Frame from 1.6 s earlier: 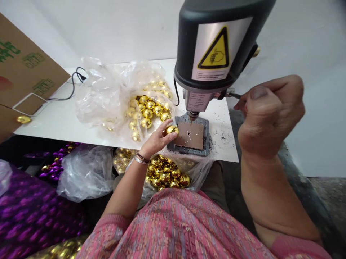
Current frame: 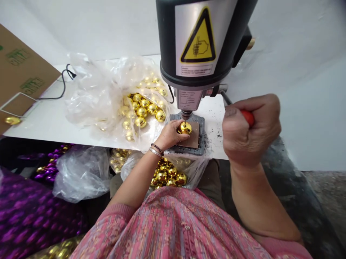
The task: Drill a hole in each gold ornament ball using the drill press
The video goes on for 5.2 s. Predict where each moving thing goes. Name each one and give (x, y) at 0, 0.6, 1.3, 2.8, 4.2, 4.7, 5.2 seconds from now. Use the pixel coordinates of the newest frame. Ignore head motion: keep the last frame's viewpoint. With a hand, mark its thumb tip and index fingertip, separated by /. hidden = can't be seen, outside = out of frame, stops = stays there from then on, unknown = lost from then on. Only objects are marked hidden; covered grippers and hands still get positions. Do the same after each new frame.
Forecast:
drill press feed lever with red grip: (234, 106) (224, 113) (239, 93) (233, 93) (238, 64) (239, 78) (228, 110)
gold ornament ball: (185, 129) (186, 129) (170, 154) hidden hidden hidden hidden
gold ornament ball: hidden hidden hidden (170, 134) (181, 127) (185, 129) (186, 129)
left hand: (186, 136)/(187, 124) (187, 136)/(187, 124) (168, 162)/(173, 146) (176, 139)/(173, 126) (184, 131)/(180, 121) (187, 136)/(186, 124) (187, 136)/(187, 124)
right hand: (228, 112)/(225, 115) (218, 127)/(216, 123) (269, 66)/(246, 88) (250, 80)/(240, 93) outside/(266, 13) (248, 32)/(259, 61) (224, 120)/(215, 117)

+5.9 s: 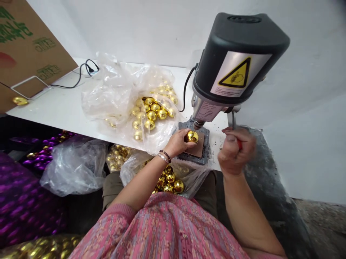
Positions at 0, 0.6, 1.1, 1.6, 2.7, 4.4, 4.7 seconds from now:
drill press feed lever with red grip: (235, 125) (244, 112) (243, 114) (243, 115) (245, 115) hidden (243, 116)
gold ornament ball: (192, 137) (165, 161) hidden hidden hidden hidden hidden
gold ornament ball: hidden hidden hidden hidden (182, 135) (48, 136) hidden
left hand: (193, 143)/(193, 134) (164, 144)/(162, 135) unknown
right hand: (232, 134)/(225, 132) (257, 109)/(247, 113) (252, 119)/(242, 117) (252, 121)/(241, 121) (255, 116)/(243, 123) unknown

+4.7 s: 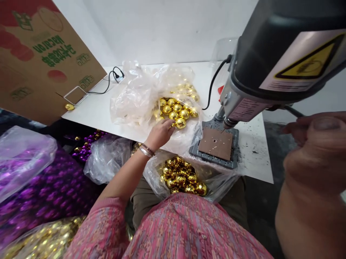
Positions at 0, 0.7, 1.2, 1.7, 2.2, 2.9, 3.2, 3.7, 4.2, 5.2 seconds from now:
drill press feed lever with red grip: (296, 113) (301, 114) (316, 103) (297, 79) (295, 95) (293, 125) (289, 126) (296, 119) (305, 107) hidden
gold ornament ball: hidden (202, 134) (210, 134) (213, 134) (216, 137) (217, 137) (217, 137) (217, 138) (182, 162) hidden
left hand: (174, 128)/(175, 125) (207, 135)/(202, 132) (217, 137)/(210, 131) (218, 140)/(213, 132) (218, 144)/(213, 130) (219, 145)/(216, 132) (219, 145)/(216, 131) (220, 144)/(217, 133) (190, 170)/(192, 156) (213, 135)/(208, 131)
right hand: (317, 124)/(293, 125) (319, 117)/(295, 119) outside/(328, 104) outside/(328, 17) unknown

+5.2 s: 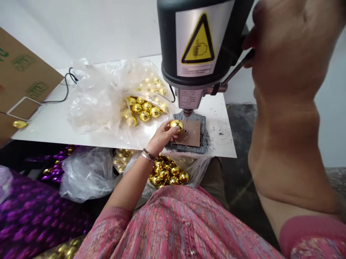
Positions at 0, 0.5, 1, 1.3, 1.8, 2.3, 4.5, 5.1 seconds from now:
drill press feed lever with red grip: hidden hidden (238, 66) (235, 98) (226, 108) (224, 105) (237, 63) (233, 88)
gold ornament ball: (176, 127) (183, 126) (186, 127) (187, 128) (187, 128) (188, 127) hidden hidden
left hand: (181, 127)/(178, 124) (186, 130)/(183, 121) (189, 134)/(185, 120) (189, 135)/(186, 121) (190, 134)/(188, 124) (190, 134)/(188, 125) (186, 133)/(182, 123) (188, 135)/(186, 122)

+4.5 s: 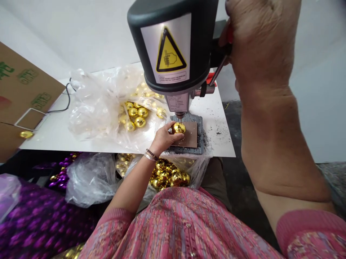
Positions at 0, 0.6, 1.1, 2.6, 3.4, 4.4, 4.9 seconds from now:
drill press feed lever with red grip: (221, 65) (216, 91) (214, 107) (223, 87) (219, 85) (222, 68) (215, 108)
gold ornament ball: hidden hidden hidden hidden (163, 129) (183, 129) (184, 130)
left hand: (183, 135)/(179, 125) (185, 137)/(183, 124) (185, 137)/(185, 126) (138, 123)/(140, 118) (162, 130)/(164, 117) (186, 137)/(184, 123) (186, 137)/(186, 124)
right hand: outside/(234, 26) (226, 75)/(232, 91) (214, 121)/(211, 119) (247, 64)/(237, 80) (238, 46)/(239, 70) outside/(237, 32) (213, 120)/(210, 120)

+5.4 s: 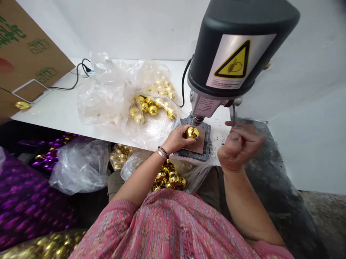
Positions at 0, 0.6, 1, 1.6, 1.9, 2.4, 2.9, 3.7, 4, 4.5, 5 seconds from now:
drill press feed lever with red grip: (235, 121) (250, 105) (250, 106) (249, 106) (251, 105) (258, 100) (256, 101) (242, 119) (238, 122) (238, 119) (250, 106)
gold ornament ball: hidden (137, 119) (140, 118) (173, 130) (186, 131) (193, 132) (194, 134) (193, 133) (193, 134) (192, 134) (168, 164)
left hand: (193, 141)/(194, 132) (164, 130)/(165, 125) (140, 125)/(141, 114) (174, 131)/(172, 125) (190, 135)/(179, 126) (192, 140)/(190, 126) (193, 142)/(192, 127) (193, 142)/(194, 127) (193, 142)/(193, 128) (194, 142)/(193, 129) (167, 170)/(172, 156)
right hand: (230, 135)/(230, 132) (277, 94)/(260, 102) (275, 97)/(259, 110) (266, 95)/(258, 106) (266, 92)/(262, 106) (283, 74)/(279, 95) (279, 78)/(275, 97) (238, 129)/(232, 129) (233, 133)/(230, 130) (237, 129)/(232, 133) (279, 90)/(262, 108)

